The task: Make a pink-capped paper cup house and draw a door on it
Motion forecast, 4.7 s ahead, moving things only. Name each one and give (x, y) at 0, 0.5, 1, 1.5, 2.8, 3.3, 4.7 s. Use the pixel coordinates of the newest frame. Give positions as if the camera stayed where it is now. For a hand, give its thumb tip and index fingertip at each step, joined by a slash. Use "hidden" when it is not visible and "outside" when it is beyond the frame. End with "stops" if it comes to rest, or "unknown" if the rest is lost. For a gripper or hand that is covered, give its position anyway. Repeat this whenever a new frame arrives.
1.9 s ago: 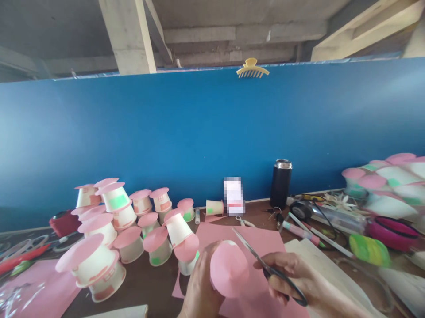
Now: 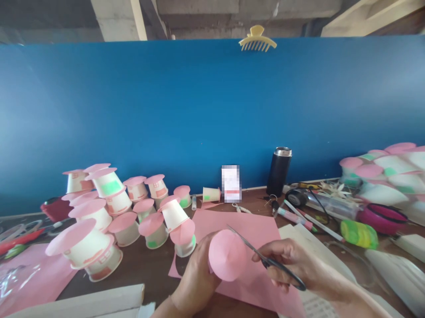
black-handled scissors: (266, 260) (267, 260) (266, 260) (267, 261) (268, 259) (270, 260) (268, 241)
right hand: (267, 273)/(255, 265) (264, 269)/(255, 264) (263, 271)/(254, 264) (263, 268)/(254, 264) (266, 268)/(257, 265) (268, 274)/(259, 267) (264, 243)/(259, 240)

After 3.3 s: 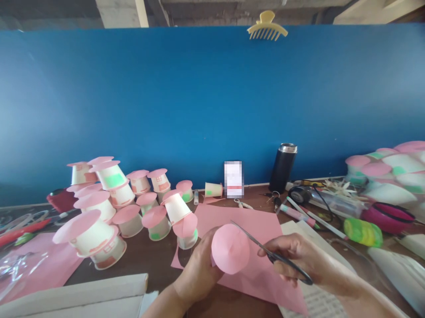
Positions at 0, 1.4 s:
black-handled scissors: (272, 254) (270, 236)
right hand: (271, 268)/(261, 261) (267, 238)/(262, 235)

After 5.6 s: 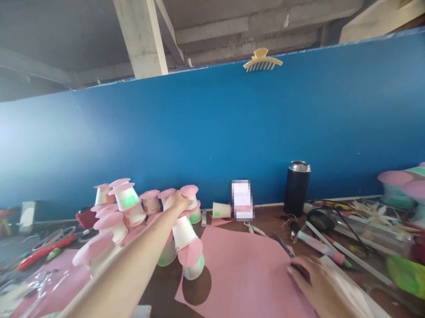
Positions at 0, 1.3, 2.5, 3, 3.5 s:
pink-capped paper cup: (222, 210) hidden (157, 193) (151, 210) (152, 209)

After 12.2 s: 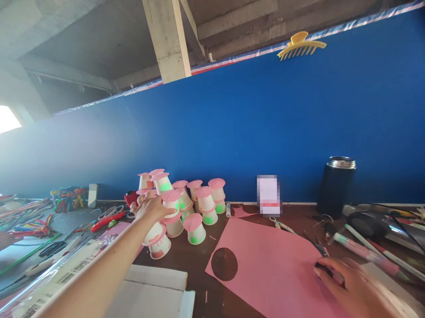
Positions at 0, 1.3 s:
left hand: (176, 209)/(164, 203) (171, 212)/(178, 192)

